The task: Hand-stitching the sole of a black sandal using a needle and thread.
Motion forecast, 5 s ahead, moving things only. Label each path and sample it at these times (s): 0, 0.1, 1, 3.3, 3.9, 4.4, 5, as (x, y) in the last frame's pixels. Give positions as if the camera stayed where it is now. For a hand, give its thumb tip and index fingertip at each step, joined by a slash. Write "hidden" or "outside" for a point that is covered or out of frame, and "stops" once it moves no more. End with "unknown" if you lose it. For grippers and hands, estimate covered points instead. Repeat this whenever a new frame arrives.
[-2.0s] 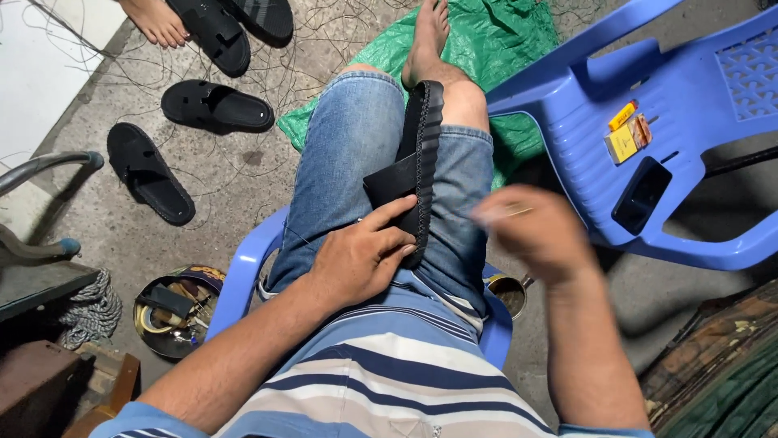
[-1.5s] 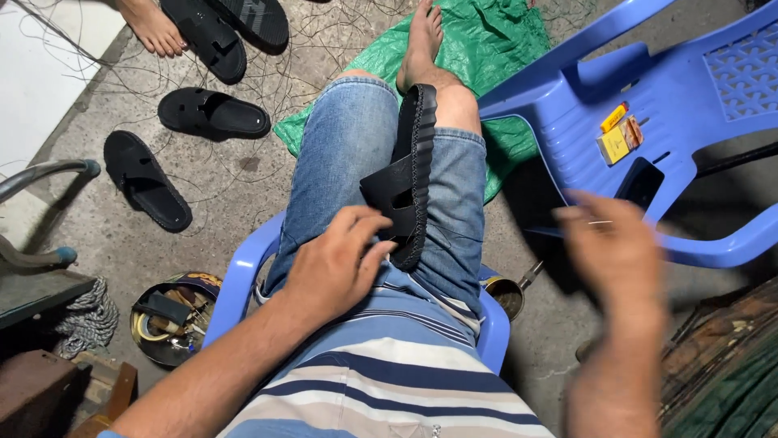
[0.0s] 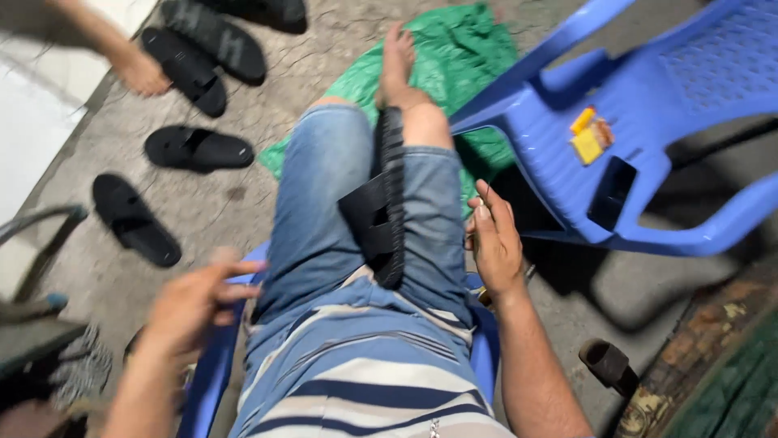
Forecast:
black sandal: (382, 201) (382, 201) (382, 201) (382, 201) (390, 200) (399, 197) (400, 194)
brass-handled stitching awl: (478, 221) (485, 236) (381, 216) (337, 251) (467, 241) (439, 235) (436, 236)
left hand: (226, 259)/(259, 261) (211, 257)/(191, 246) (396, 239)/(393, 205) (355, 273)/(348, 241) (388, 273)/(383, 243) (385, 241)/(388, 228) (390, 232)/(389, 231)
right hand: (484, 208)/(476, 187) (499, 214)/(492, 188) unknown

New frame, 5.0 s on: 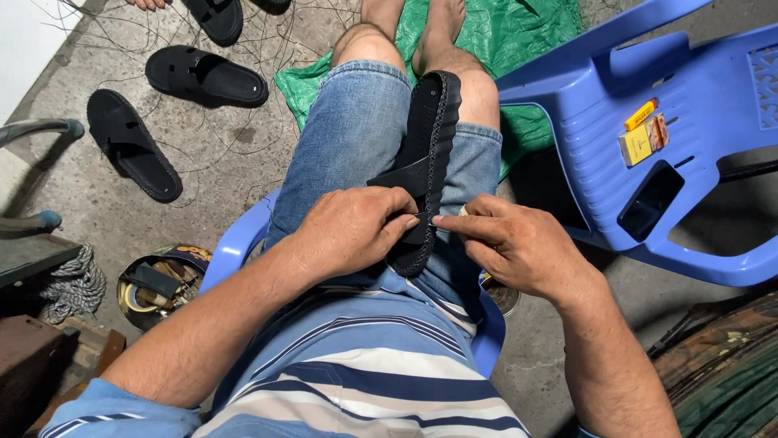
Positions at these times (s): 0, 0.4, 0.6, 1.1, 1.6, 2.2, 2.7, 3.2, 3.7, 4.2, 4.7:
black sandal: (425, 170) (426, 170) (426, 170) (420, 176) (419, 176) (420, 171) (418, 180) (422, 174) (414, 180) stops
brass-handled stitching awl: (462, 229) hidden hidden hidden hidden hidden hidden (482, 237) (664, 275) (507, 254) (478, 222)
left hand: (411, 217)/(409, 214) (420, 220)/(418, 218) (422, 222)/(421, 218) (375, 265)/(378, 257) (397, 256)/(404, 242) (408, 239)/(391, 221) (409, 259)/(395, 224) (423, 246)/(426, 240) (409, 253)/(410, 248) (371, 256)/(372, 242) (377, 252)/(396, 255)
right hand: (466, 238)/(438, 222) (458, 250)/(439, 233) (447, 248)/(443, 235) (447, 233)/(445, 222) (442, 225)/(437, 216) (428, 226)/(441, 217) (510, 241)/(474, 197) (450, 243)/(447, 247) (633, 290)/(628, 246) (475, 252)/(480, 217) (446, 214)/(445, 207)

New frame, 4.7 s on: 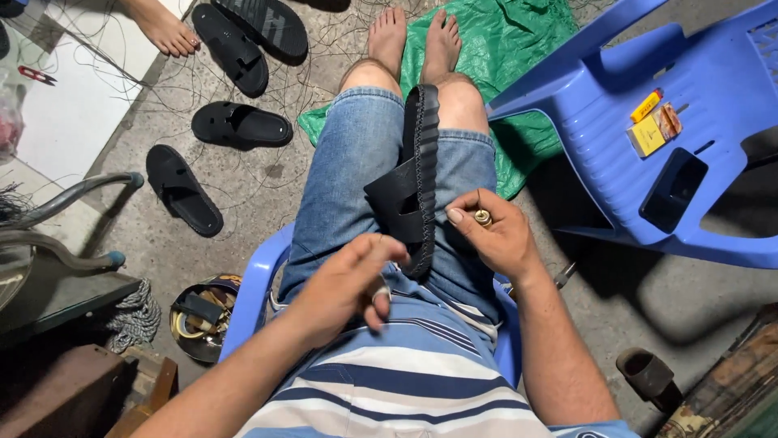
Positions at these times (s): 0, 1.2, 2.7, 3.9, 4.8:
black sandal: (411, 183) (411, 183) (417, 178) (422, 167) (412, 184)
brass-handled stitching awl: (483, 218) (559, 282) (475, 224) hidden hidden
left hand: (383, 245)/(404, 251) (254, 262)/(256, 273) (426, 245)/(416, 206) (435, 239)/(429, 203) (390, 277)/(395, 268)
right hand: (452, 213)/(450, 208) (534, 281)/(536, 257) (465, 232)/(448, 218) (450, 237)/(448, 216) (447, 221)/(444, 210)

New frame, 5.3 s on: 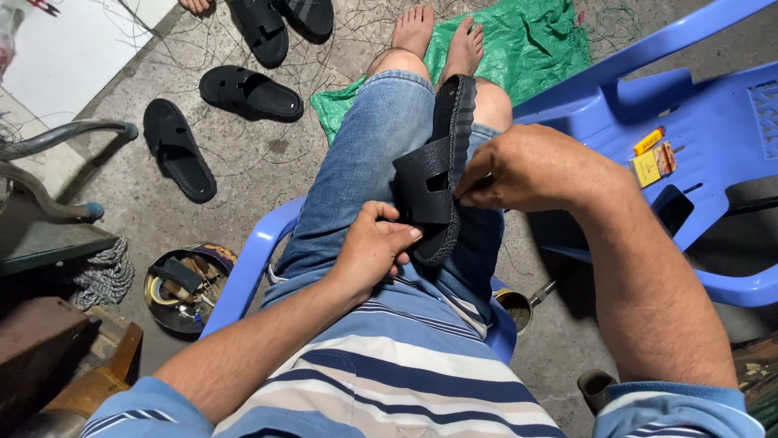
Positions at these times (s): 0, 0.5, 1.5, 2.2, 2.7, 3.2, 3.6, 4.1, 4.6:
black sandal: (440, 173) (443, 174) (442, 174) (448, 170) (446, 172) (440, 172) (436, 174) (436, 174) (425, 181)
brass-handled stitching awl: hidden hidden hidden (530, 226) (484, 238) (485, 230) (487, 223) (489, 220) (478, 227)
left hand: (418, 231)/(397, 218) (429, 247)/(410, 225) (410, 246)/(451, 202) (451, 216)/(455, 214) (435, 247)/(438, 247) (412, 249)/(420, 236) (395, 259)/(404, 261) (402, 242)/(397, 235) (393, 249)/(401, 236)
right hand: (463, 202)/(456, 196) (471, 220)/(465, 215) (481, 230)/(460, 216) (492, 250)/(483, 187) (460, 240)/(460, 233) unknown

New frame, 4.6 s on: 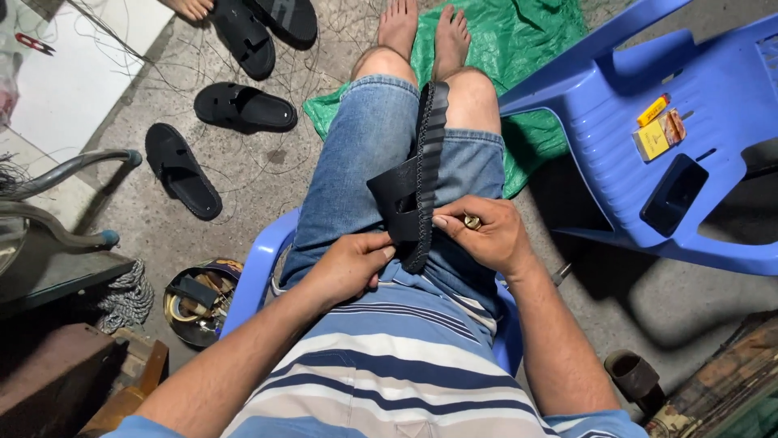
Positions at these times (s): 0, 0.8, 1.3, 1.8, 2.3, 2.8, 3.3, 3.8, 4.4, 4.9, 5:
black sandal: (416, 179) (428, 169) (432, 167) (430, 165) (429, 172) (429, 167) (432, 166) (426, 174) (432, 169) stops
brass-handled stitching awl: (472, 221) (477, 215) hidden hidden hidden hidden hidden (511, 187) (494, 197) (619, 207) (594, 210)
left hand: (391, 250)/(399, 236) (416, 220)/(422, 198) (425, 211)/(422, 207) (420, 217)/(417, 207) (383, 274)/(388, 267) (407, 239)/(405, 225) (426, 229)/(409, 214) (408, 235)/(396, 210) (436, 207)/(441, 201) (436, 232)/(437, 226) (434, 232)/(435, 225)
right hand: (437, 216)/(435, 208) (474, 220)/(447, 208) (471, 229)/(446, 216) (451, 215)/(456, 210) (452, 205)/(447, 199) (452, 193)/(448, 188) (446, 206)/(446, 201) (523, 200)/(478, 175) (458, 201)/(458, 209) (516, 221)/(512, 212) (585, 213)/(580, 203)

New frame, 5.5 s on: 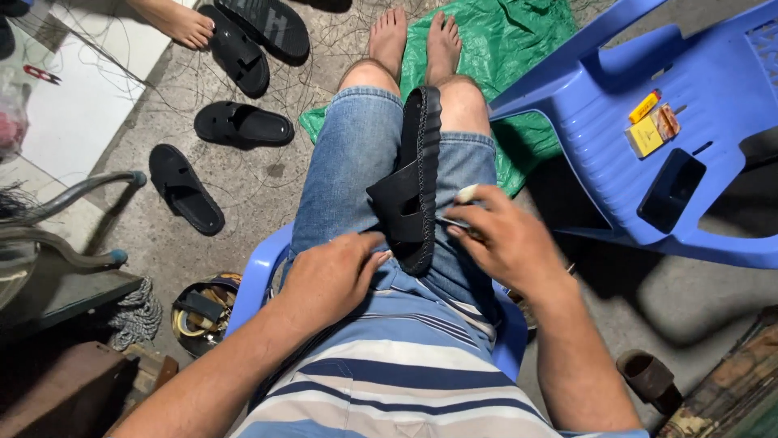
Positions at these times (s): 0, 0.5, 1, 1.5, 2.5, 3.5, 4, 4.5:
brass-handled stitching awl: (468, 226) (470, 212) (476, 225) (479, 225) (435, 258) (451, 249) stops
left hand: (382, 258)/(382, 242) (396, 274)/(407, 284) (391, 249)/(393, 244) (367, 256)/(377, 245) (401, 250)/(398, 232) (400, 227)/(394, 220) (399, 226)/(396, 218) (402, 213)/(409, 207)
right hand: (457, 230)/(451, 207) (438, 211)/(437, 207) (441, 216)/(440, 212) (446, 220)/(444, 213) (405, 260)/(427, 211) (417, 252)/(438, 206) stops

